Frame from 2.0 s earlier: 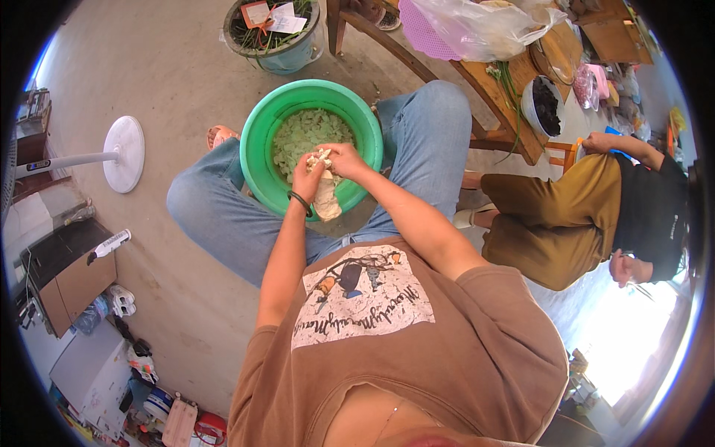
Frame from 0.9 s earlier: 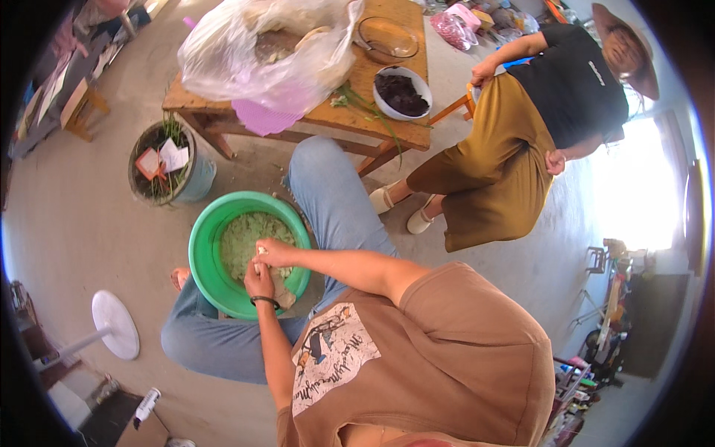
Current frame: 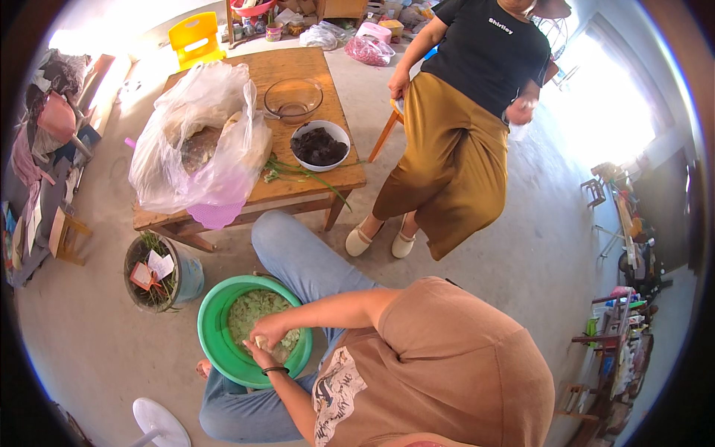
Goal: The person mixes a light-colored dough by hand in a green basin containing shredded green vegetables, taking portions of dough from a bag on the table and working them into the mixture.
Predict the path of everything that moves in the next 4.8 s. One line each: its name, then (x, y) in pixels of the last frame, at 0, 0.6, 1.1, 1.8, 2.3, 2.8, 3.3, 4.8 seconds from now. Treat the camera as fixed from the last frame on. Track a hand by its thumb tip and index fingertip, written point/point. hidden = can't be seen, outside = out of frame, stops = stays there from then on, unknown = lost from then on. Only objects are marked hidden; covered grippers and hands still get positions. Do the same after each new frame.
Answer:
pale steamed bun: (266, 345) (261, 339) (240, 321) (248, 342) (258, 337) (261, 341) (264, 334) (257, 345)
left hand: (241, 342)/(257, 335) (235, 348)/(252, 336) (243, 340)/(235, 329) (249, 340)/(249, 338) (258, 334)/(252, 331) (258, 338)/(255, 334) (271, 334)/(257, 327) (251, 339)/(260, 329)
right hand: (269, 349)/(253, 338) (262, 352)/(252, 342) (239, 329)/(235, 321) (248, 338)/(244, 329) (246, 313)/(255, 320) (243, 320)/(250, 322) (248, 313)/(245, 316) (270, 349)/(260, 336)

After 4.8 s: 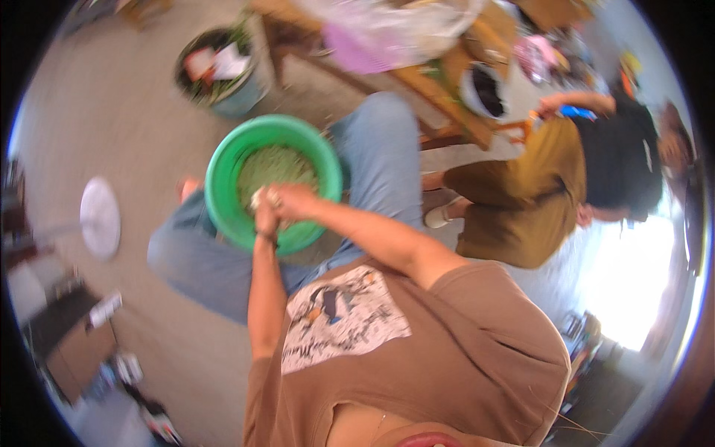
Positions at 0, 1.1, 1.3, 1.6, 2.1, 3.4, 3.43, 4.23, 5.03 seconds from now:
pale steamed bun: (266, 200) (266, 197) (262, 193) (274, 182) (274, 196) (287, 188) (287, 190) (287, 197) hidden
left hand: (264, 191)/(279, 187) (252, 192)/(265, 186) (249, 193)/(264, 185) (272, 189)/(276, 183) (266, 194)/(271, 189) (292, 200)/(280, 190) (291, 201)/(280, 191) (278, 197)/(279, 194) (268, 194)/(269, 207)
right hand: (277, 213)/(275, 194) (262, 206)/(265, 191) (274, 216)/(267, 196) (290, 186)/(280, 179) (281, 205)/(275, 189) (290, 187)/(282, 181) (290, 188)/(282, 183) (289, 197)/(281, 189) (317, 70)/(316, 69)

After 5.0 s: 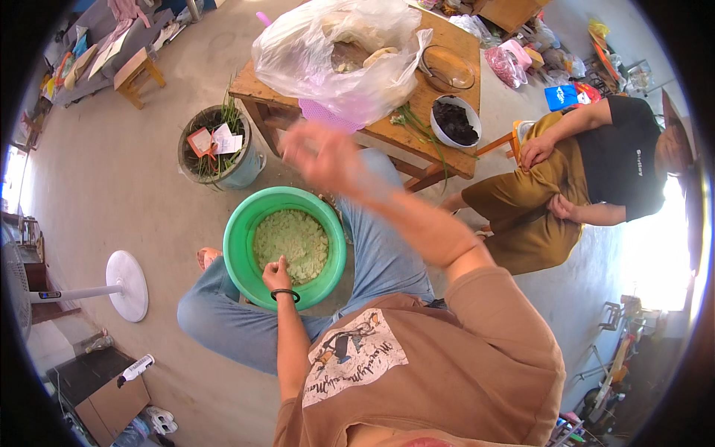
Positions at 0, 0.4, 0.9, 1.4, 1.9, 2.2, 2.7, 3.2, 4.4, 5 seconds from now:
pale steamed bun: (381, 57) (380, 61) (380, 35) (290, 250) (289, 258) (291, 259) (295, 256) (290, 249) (283, 260) (287, 256)
left hand: (280, 256)/(284, 267) (282, 256)/(284, 258) (286, 255)/(289, 257) (267, 251)/(280, 246) (271, 250)/(280, 247) (269, 252)/(282, 251) (274, 248)/(285, 255) (276, 251)/(281, 249) (270, 256)/(278, 254) (288, 257)/(285, 247)
right hand: (293, 147)/(292, 145) (377, 69)/(387, 51) (374, 50)/(388, 37) (293, 249)/(291, 243) (290, 269)/(281, 248) (287, 263)/(286, 250) (293, 240)/(291, 248) (295, 240)/(295, 233) (280, 267)/(281, 256) (285, 234)/(290, 247)

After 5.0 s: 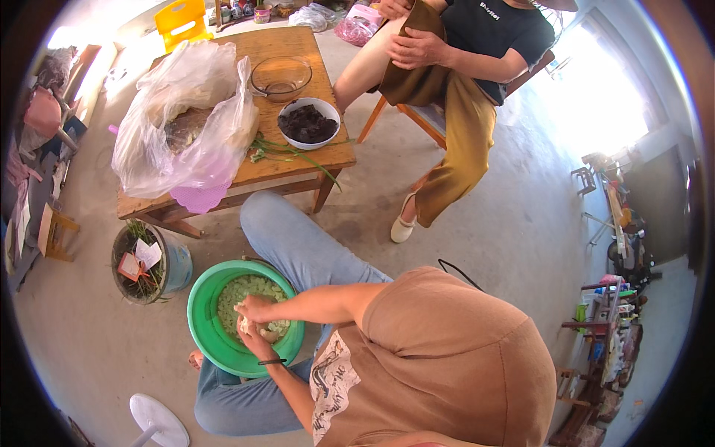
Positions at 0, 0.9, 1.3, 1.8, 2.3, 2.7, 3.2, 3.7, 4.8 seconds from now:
pale steamed bun: (248, 324) (252, 319) (255, 325) (255, 326) (250, 331) (254, 328) (255, 328) (259, 322) (262, 320)
left hand: (250, 324)/(243, 317) (246, 322)/(245, 316) (247, 324)/(242, 318) (250, 321)/(245, 317) (231, 336)/(241, 323) (245, 328)/(240, 320) (243, 328)/(245, 323) (246, 325)/(248, 315) (249, 320)/(242, 310)
right hand: (236, 307)/(248, 314) (251, 316)/(246, 309) (247, 308)/(243, 311) (247, 306)/(249, 304) (251, 328)/(239, 321) (256, 324)/(240, 320) stops

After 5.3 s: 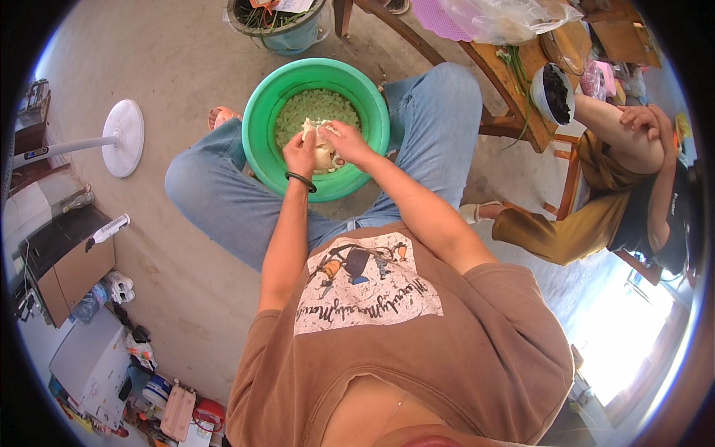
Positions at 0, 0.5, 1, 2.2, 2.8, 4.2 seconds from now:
pale steamed bun: (321, 148) (330, 148) (324, 145) (325, 134) (326, 134) (316, 139)
left hand: (314, 130)/(317, 131) (322, 139)/(329, 132) (319, 138)/(323, 137) (330, 144)/(328, 129) (323, 138)/(326, 142) (321, 150)/(317, 138)

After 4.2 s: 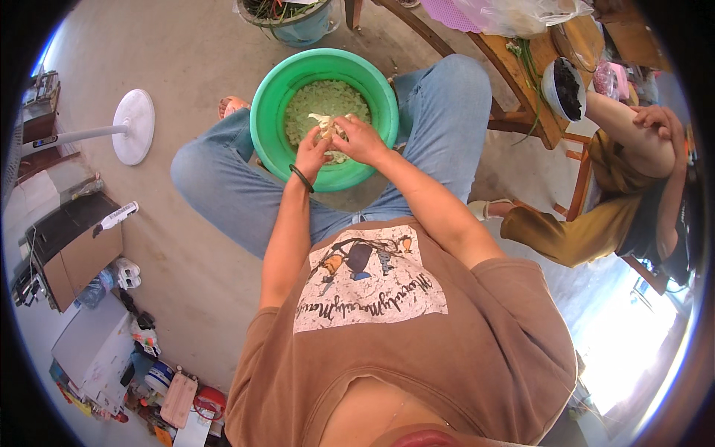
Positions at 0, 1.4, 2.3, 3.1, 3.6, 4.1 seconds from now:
translucent white plastic bag: (517, 13) (517, 13) outside outside outside outside
left hand: (331, 138)/(328, 126) (326, 132)/(322, 120) (317, 137)/(306, 129) (333, 138)/(330, 141) (334, 139)/(332, 144) (336, 141)/(335, 146)
right hand: (338, 137)/(339, 122) (327, 124)/(324, 117) unknown

